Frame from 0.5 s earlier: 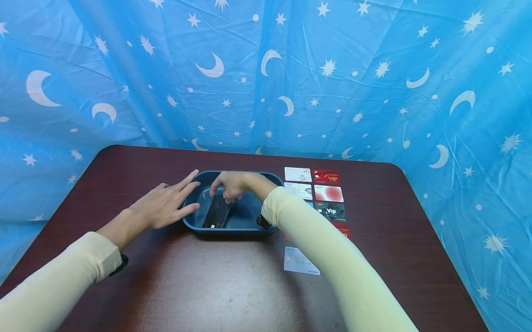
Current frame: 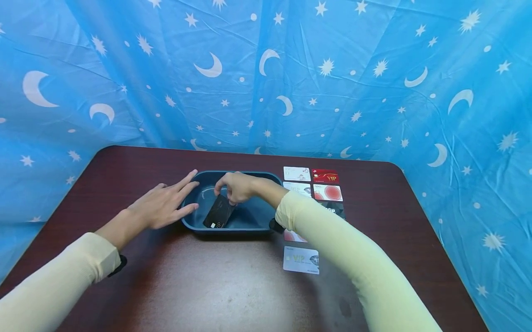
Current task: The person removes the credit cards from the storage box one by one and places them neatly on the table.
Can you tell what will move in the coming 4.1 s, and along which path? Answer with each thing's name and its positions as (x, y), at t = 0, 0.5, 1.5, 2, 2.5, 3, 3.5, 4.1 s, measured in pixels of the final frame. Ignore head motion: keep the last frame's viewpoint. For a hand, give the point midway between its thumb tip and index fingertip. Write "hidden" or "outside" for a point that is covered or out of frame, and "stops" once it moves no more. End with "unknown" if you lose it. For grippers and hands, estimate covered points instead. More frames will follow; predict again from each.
black VIP card: (219, 211) (227, 212) (265, 201) (288, 198) (316, 216) (337, 239) (341, 252) (342, 256)
right hand: (216, 199) (225, 200) (269, 192) (295, 191) (325, 210) (346, 233) (348, 246) (347, 251)

